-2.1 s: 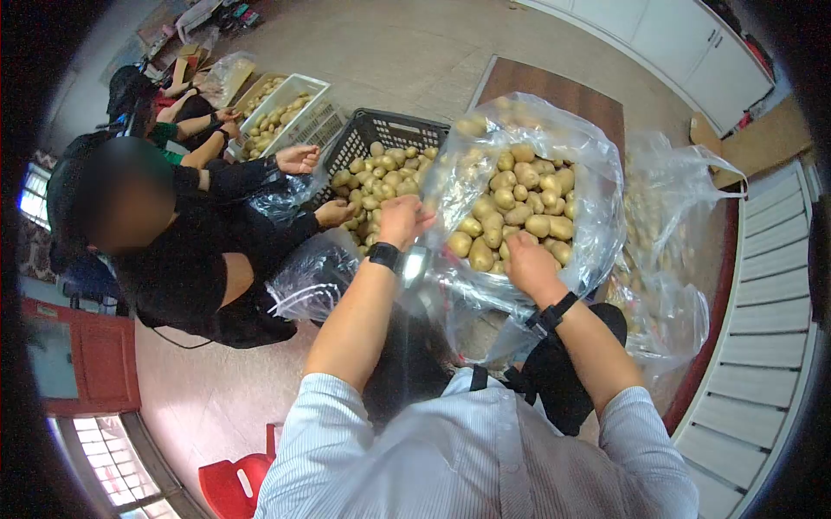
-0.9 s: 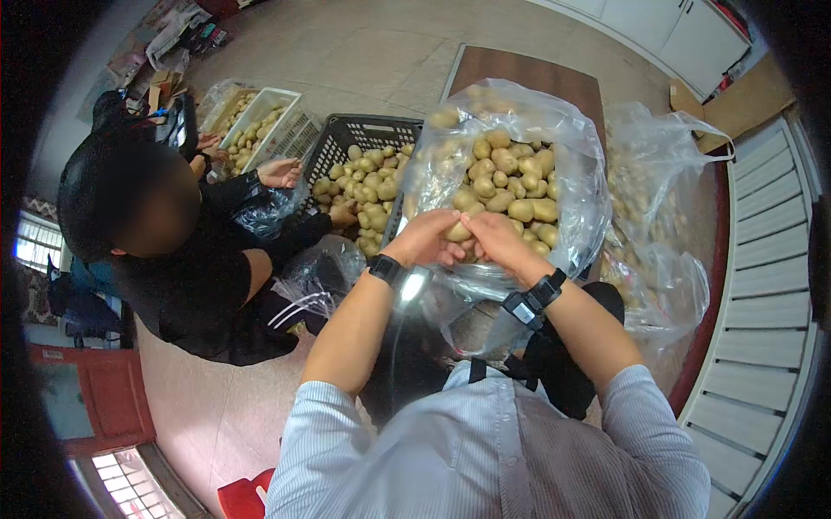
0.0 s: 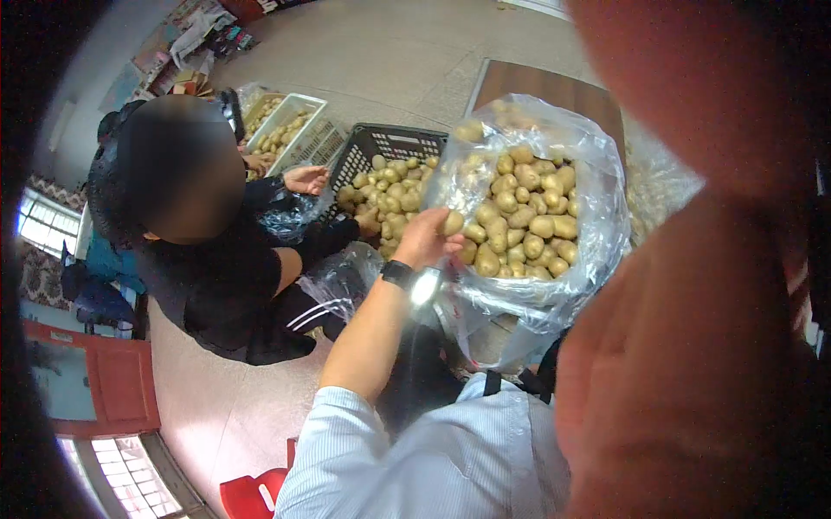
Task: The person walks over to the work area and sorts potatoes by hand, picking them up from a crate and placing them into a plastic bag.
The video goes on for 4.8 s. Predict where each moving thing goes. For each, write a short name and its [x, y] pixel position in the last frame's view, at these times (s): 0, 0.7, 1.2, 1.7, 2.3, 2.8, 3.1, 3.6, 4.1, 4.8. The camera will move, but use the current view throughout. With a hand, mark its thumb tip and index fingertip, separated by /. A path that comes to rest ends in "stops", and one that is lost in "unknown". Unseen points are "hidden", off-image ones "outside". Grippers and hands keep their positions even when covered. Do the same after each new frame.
yellow potato: [452, 223] [421, 217] [393, 223] [391, 222] hidden hidden hidden hidden hidden hidden
yellow potato: hidden hidden hidden hidden [513, 233] [478, 237] [472, 245] [413, 219] [401, 223] hidden
yellow potato: hidden hidden hidden hidden hidden hidden hidden [485, 259] [484, 255] [500, 245]
left hand: [442, 209]/[450, 211] [412, 206]/[421, 208] [384, 213]/[390, 214] [395, 231]/[384, 236] [406, 213]/[408, 213] [461, 223]/[464, 223] [466, 234]/[468, 232] [403, 213]/[405, 212] [397, 218]/[397, 215] [400, 239]/[397, 233]

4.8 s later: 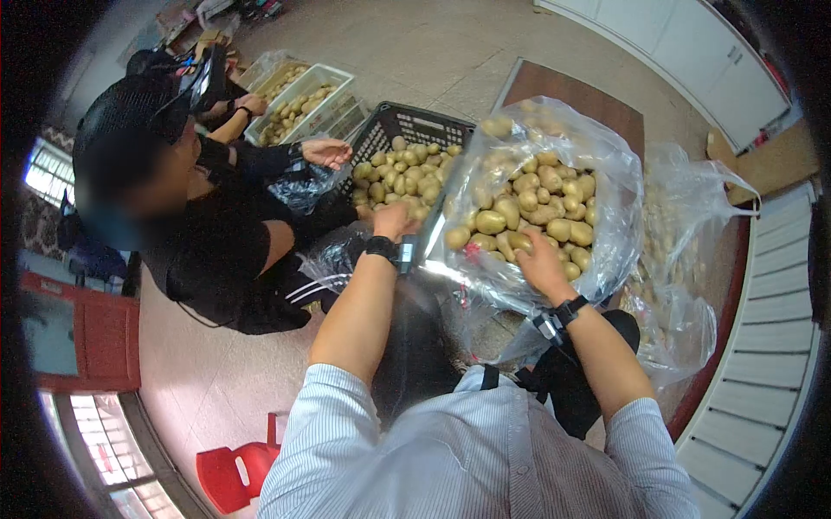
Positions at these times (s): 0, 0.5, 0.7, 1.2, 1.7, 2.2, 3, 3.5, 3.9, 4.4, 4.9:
yellow potato: [518, 241] [523, 247] [524, 248] [527, 250] [541, 248] [504, 243] [490, 243] [438, 205] [411, 206] hidden hidden
left hand: [417, 222]/[415, 216] [429, 245]/[428, 240] [435, 243]/[438, 237] [440, 243]/[441, 242] [452, 226]/[445, 223] [487, 222]/[488, 216] [493, 222]/[502, 229] [433, 188]/[444, 192] [402, 195]/[406, 197] [391, 205]/[390, 204] [427, 200]/[432, 203]
right hand: [520, 251]/[526, 231] [522, 257]/[529, 237] [523, 258]/[531, 238] [527, 260]/[532, 240] [549, 261]/[543, 241] [509, 250]/[516, 223] [502, 235]/[501, 228] [541, 257]/[546, 239] [536, 270]/[538, 246] [540, 262]/[543, 237] [539, 254]/[543, 232]

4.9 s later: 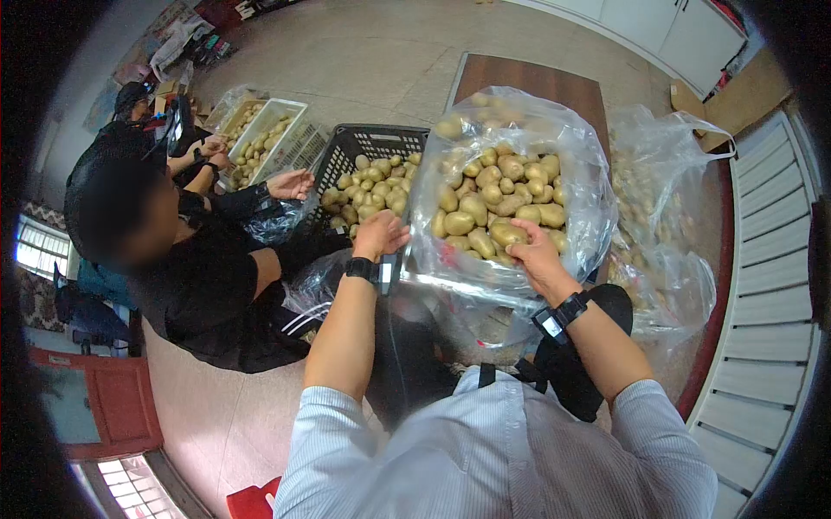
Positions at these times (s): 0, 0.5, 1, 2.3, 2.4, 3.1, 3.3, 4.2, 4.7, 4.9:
yellow potato: [509, 235] [475, 250] [460, 241] [377, 222] hidden hidden hidden hidden hidden hidden
left hand: [391, 214]/[397, 216] [471, 234]/[476, 238] [458, 231]/[463, 234] [369, 225]/[369, 228] [371, 237]/[364, 235] [386, 216]/[387, 214] [395, 212]/[395, 209] [402, 211]/[401, 209] [419, 212]/[417, 209] [444, 214]/[442, 212]
right hand: [509, 245]/[509, 222] [484, 238]/[475, 253] [501, 243]/[502, 246] [549, 252]/[550, 244] [550, 252]/[551, 243] [544, 253]/[545, 245] [544, 255]/[543, 248] [544, 252]/[543, 248] [530, 238]/[535, 229] [524, 226]/[519, 227]

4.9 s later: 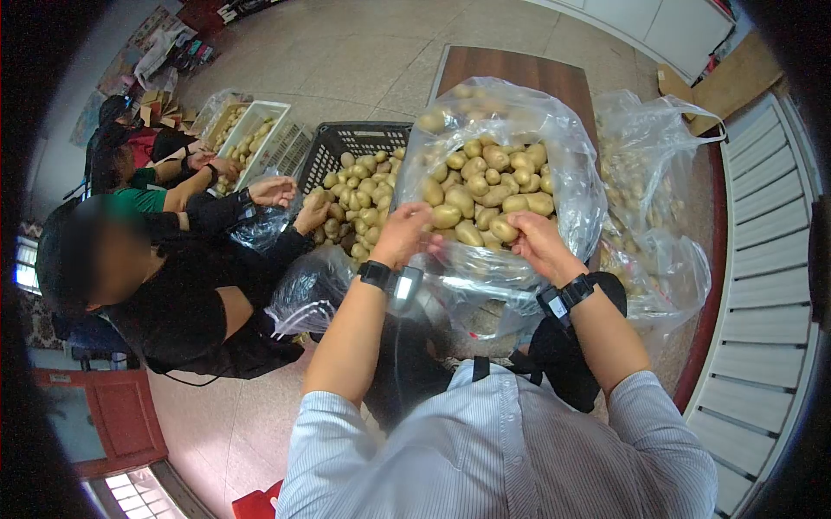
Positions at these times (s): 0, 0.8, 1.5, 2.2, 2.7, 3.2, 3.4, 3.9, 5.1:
yellow potato: [504, 228] [465, 241] [372, 216] [348, 227] hidden hidden hidden hidden hidden
yellow potato: hidden hidden hidden [510, 258] [509, 261] [511, 260] [513, 258] [492, 236] [376, 217]
left hand: [428, 209]/[426, 206] [463, 228]/[471, 229] [364, 201]/[375, 205] [344, 221]/[350, 224] [367, 212]/[367, 215] [392, 223]/[388, 215] [404, 219]/[400, 207] [459, 223]/[455, 218] [385, 226]/[371, 217]
right hand: [510, 217]/[505, 217] [476, 224]/[469, 237] [525, 243]/[525, 242] [511, 269]/[519, 252] [509, 271]/[520, 255] [510, 271]/[522, 261] [511, 268]/[523, 258] [500, 221]/[496, 230] [536, 240]/[541, 226]

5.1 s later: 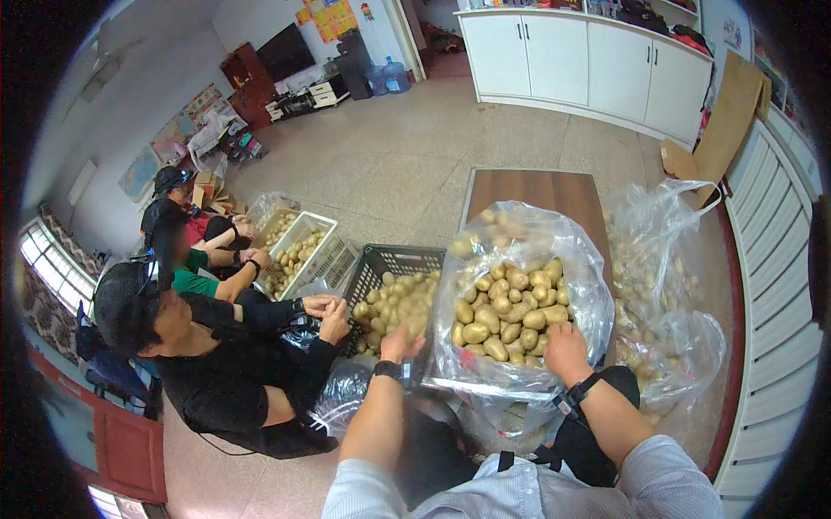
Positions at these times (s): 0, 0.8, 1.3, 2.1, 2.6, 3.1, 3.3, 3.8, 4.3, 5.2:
yellow potato: hidden hidden hidden [552, 332] [544, 328] [502, 339] [490, 350] [442, 330] [414, 329] hidden
left hand: [422, 340]/[410, 332] [395, 343]/[388, 346] [420, 337]/[412, 337] [440, 323]/[439, 322] [455, 326]/[455, 325] [489, 335]/[495, 338] [490, 339]/[495, 343] [446, 327]/[442, 319] [422, 341]/[412, 332] [414, 341]/[410, 337]
right hand: [552, 346]/[556, 334] [558, 343]/[560, 338] [549, 354]/[562, 333] [550, 343]/[558, 326] [542, 333]/[547, 314] [496, 345]/[497, 335] [500, 346]/[499, 344] [543, 349]/[549, 334] [551, 357]/[553, 344] [546, 325]/[540, 325]

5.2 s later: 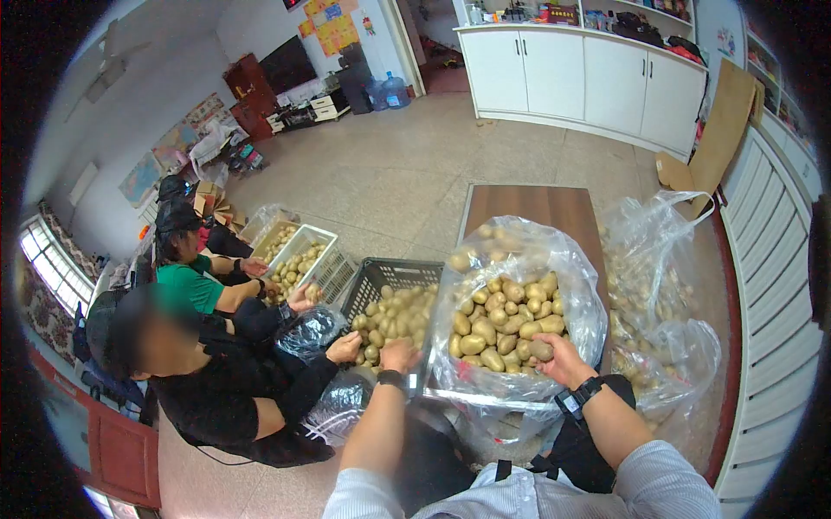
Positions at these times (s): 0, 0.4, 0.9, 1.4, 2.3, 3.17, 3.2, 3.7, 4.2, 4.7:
yellow potato: [541, 350] [512, 353] [482, 359] [448, 337] [402, 346] hidden hidden hidden hidden hidden
yellow potato: hidden hidden hidden hidden [524, 349] [529, 347] [529, 347] [507, 355] [488, 358] [472, 347]
left hand: [412, 353]/[408, 348] [466, 339]/[467, 338] [478, 344]/[487, 349] [438, 325]/[445, 325] [399, 340]/[396, 348] [407, 351]/[399, 354] [409, 354]/[399, 355] [460, 338]/[462, 336] [491, 354]/[496, 353] [467, 338]/[470, 338]
right hand: [541, 336]/[536, 336] [511, 347]/[506, 349] [488, 349]/[490, 357] [517, 356]/[514, 338] [531, 345]/[535, 336] [526, 353]/[532, 336] [526, 353]/[532, 335] [504, 353]/[509, 356] [498, 352]/[498, 361] [522, 359]/[524, 345]

